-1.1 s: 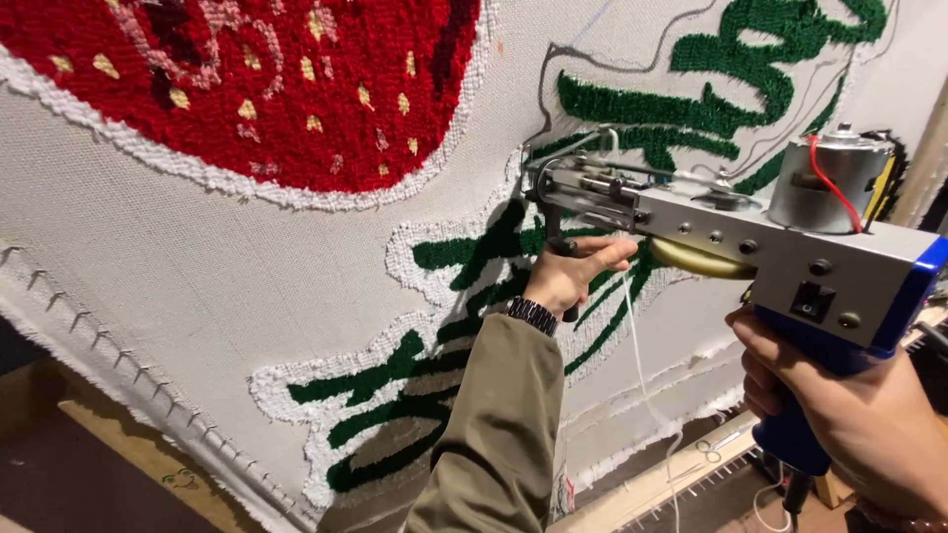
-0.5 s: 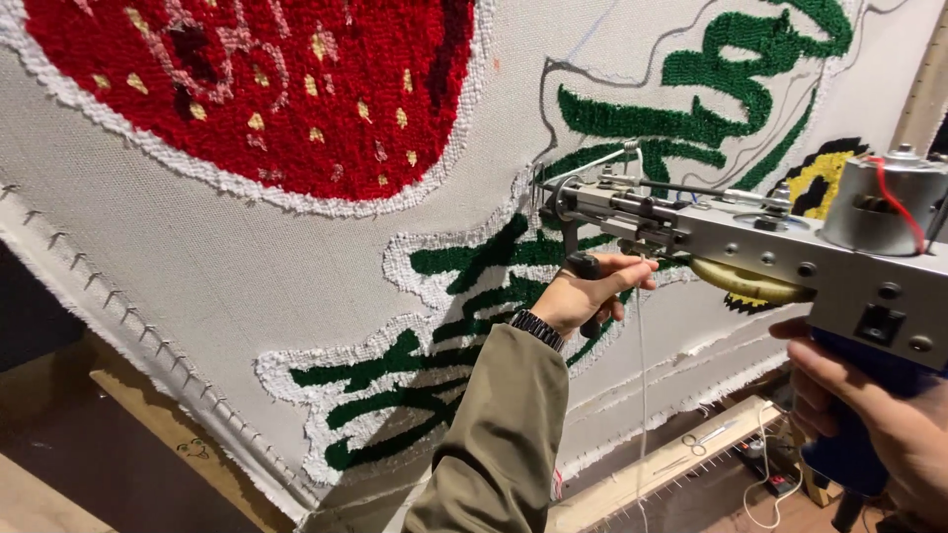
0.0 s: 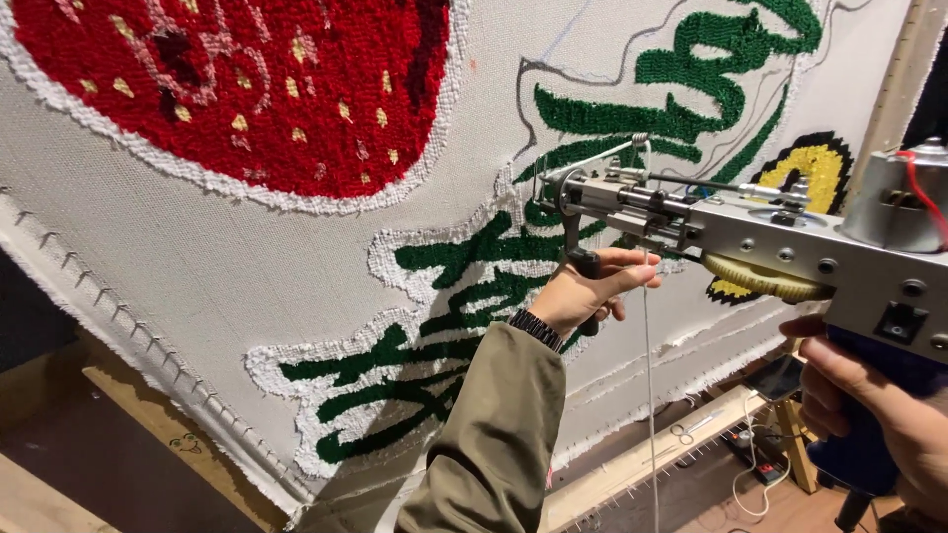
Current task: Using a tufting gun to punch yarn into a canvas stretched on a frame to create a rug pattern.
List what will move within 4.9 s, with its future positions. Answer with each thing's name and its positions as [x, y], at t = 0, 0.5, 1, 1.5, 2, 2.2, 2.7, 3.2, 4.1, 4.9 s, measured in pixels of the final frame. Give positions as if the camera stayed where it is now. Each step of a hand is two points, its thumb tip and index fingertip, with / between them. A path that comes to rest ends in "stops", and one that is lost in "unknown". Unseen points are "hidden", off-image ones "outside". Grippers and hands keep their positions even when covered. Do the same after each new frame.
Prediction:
silver and blue tufting gun: [824, 266] [772, 292] [745, 281] [681, 274] [668, 271] [670, 267] [673, 256] [676, 245] [766, 254] [770, 291]
white yarn strand: [652, 382] [639, 409] [624, 404] [601, 389] [590, 375] [587, 375] [604, 368] [600, 347] [630, 372] [645, 405]
left hand: [650, 272]/[656, 266] [641, 305]/[641, 306] [628, 303]/[629, 303] [601, 274]/[604, 281] [590, 265]/[590, 272] [589, 259]/[587, 265] [591, 254]/[589, 257] [588, 239]/[590, 242] [626, 254]/[635, 255] [638, 298]/[644, 299]
right hand: [806, 342]/[770, 335] [769, 371]/[790, 379] [749, 360]/[745, 351] [684, 354]/[710, 320] [657, 342]/[672, 329] [659, 342]/[689, 318] [663, 333]/[678, 310] [658, 318]/[662, 314] [748, 330]/[784, 364] [764, 363]/[801, 380]

